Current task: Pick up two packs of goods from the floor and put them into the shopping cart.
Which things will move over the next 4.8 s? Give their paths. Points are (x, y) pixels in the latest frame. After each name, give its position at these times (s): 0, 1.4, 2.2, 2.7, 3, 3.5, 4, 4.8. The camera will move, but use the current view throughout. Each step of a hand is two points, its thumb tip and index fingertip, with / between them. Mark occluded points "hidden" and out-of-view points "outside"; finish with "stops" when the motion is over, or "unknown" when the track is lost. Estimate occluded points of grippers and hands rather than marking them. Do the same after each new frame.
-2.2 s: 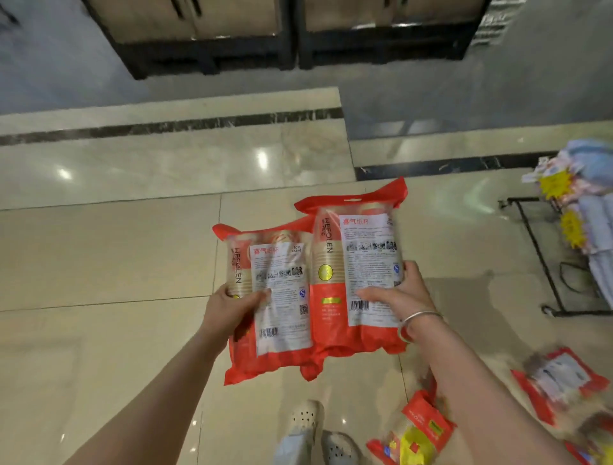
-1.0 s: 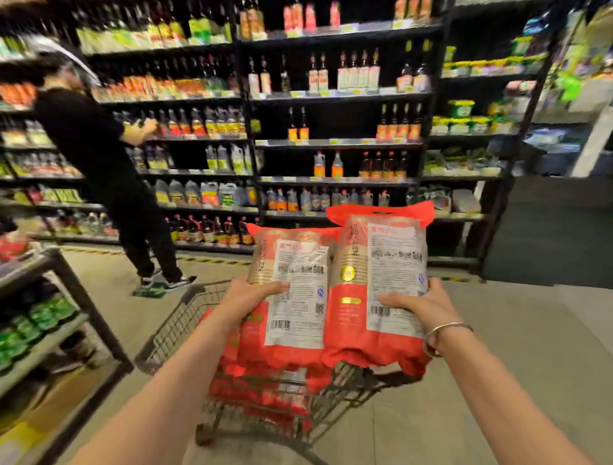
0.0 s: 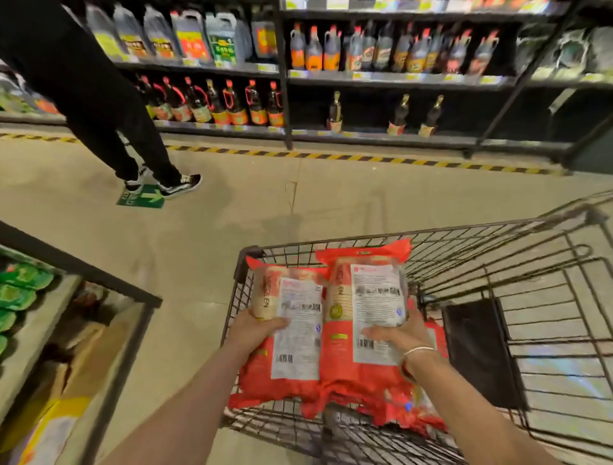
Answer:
red pack of paper cups: (284, 336) (283, 320) stops
red pack of paper cups: (366, 321) (362, 299) stops
left hand: (289, 327)/(278, 316) (597, 303)/(596, 238) unknown
right hand: (357, 334)/(386, 315) outside unknown

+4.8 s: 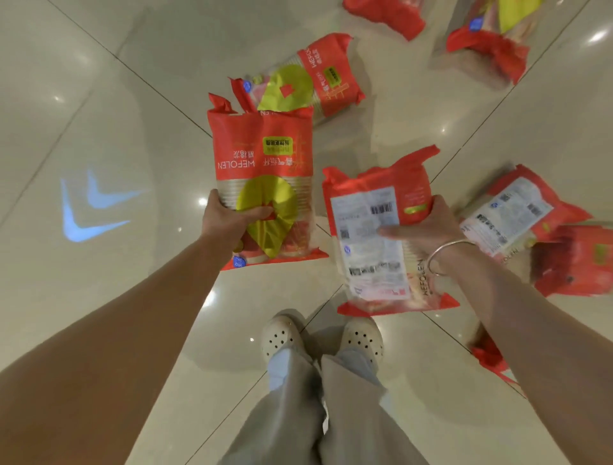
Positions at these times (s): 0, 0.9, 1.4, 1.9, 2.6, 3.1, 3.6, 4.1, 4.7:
red pack of paper cups: (383, 238) hidden hidden hidden hidden outside outside hidden hidden

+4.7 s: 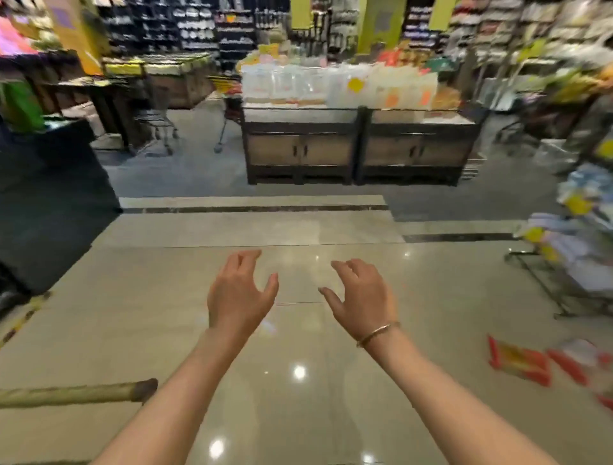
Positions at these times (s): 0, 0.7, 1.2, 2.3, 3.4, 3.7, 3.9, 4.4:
left hand: (274, 273)/(260, 252) outside outside outside outside outside unknown
right hand: (322, 298)/(334, 278) outside outside outside outside unknown

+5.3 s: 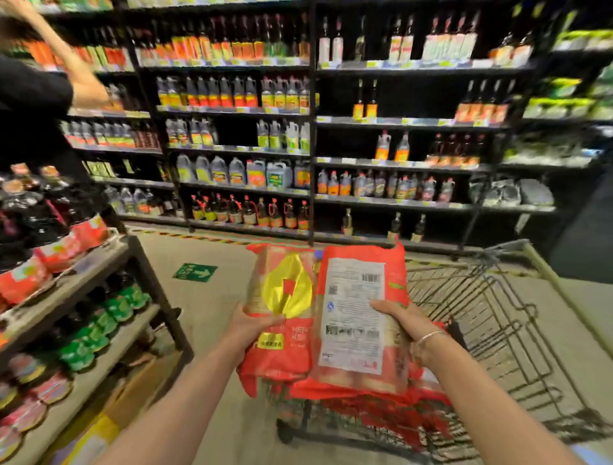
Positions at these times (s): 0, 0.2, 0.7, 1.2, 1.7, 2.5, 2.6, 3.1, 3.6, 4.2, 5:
red pack of paper cups: (281, 314) (299, 297) (307, 297) (307, 310) stops
red pack of paper cups: (359, 321) (366, 306) (360, 309) (354, 315) stops
left hand: (289, 323)/(270, 309) (303, 300)/(288, 298) (310, 295)/(295, 298) (311, 310)/(286, 301) (324, 280)/(316, 262) outside unknown
right hand: (367, 307)/(367, 299) (370, 291)/(372, 291) (362, 293)/(368, 294) (354, 296)/(373, 281) (369, 278)/(381, 269) unknown

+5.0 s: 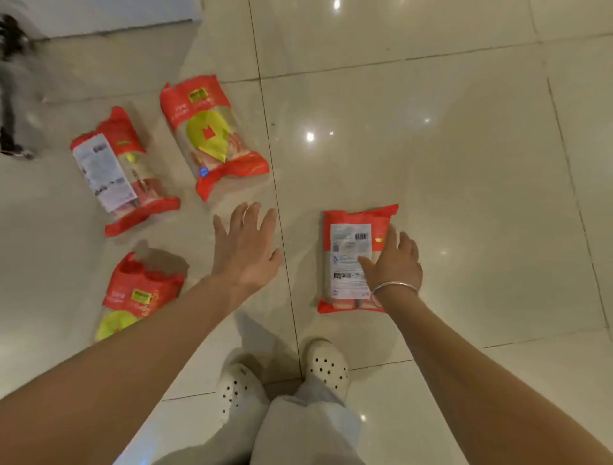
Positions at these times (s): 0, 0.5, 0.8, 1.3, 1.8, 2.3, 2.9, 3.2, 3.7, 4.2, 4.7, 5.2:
red pack of paper cups: (134, 302) (134, 302) (134, 302) (139, 319) hidden hidden hidden hidden hidden hidden hidden hidden
red pack of paper cups: (355, 261) (330, 250) (220, 232) (201, 249) outside hidden hidden hidden hidden hidden hidden hidden
left hand: (277, 244)/(270, 204) (238, 248)/(231, 213) (137, 277)/(85, 245) (142, 320)/(128, 310) unknown
right hand: (362, 255)/(394, 223) (321, 257)/(347, 235) (216, 238)/(233, 209) (186, 260)/(207, 227) unknown

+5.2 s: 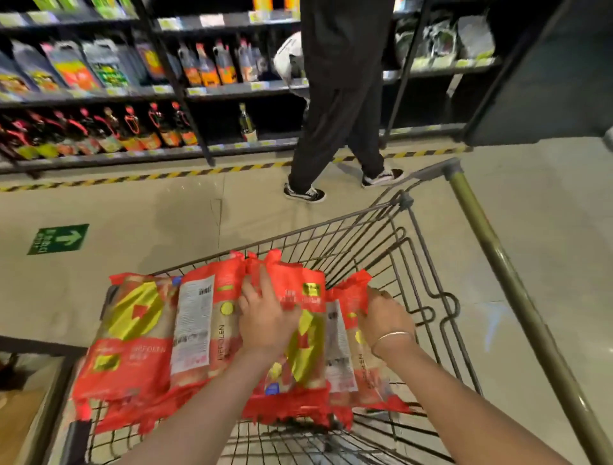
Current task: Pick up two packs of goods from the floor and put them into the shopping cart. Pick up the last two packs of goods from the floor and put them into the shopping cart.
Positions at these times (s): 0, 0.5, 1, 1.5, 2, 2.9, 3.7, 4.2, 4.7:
red pack of paper cups: (352, 345) (425, 425) hidden hidden hidden hidden hidden hidden hidden
left hand: (300, 300)/(259, 263) (612, 271)/(600, 205) unknown
right hand: (360, 307)/(368, 296) outside unknown

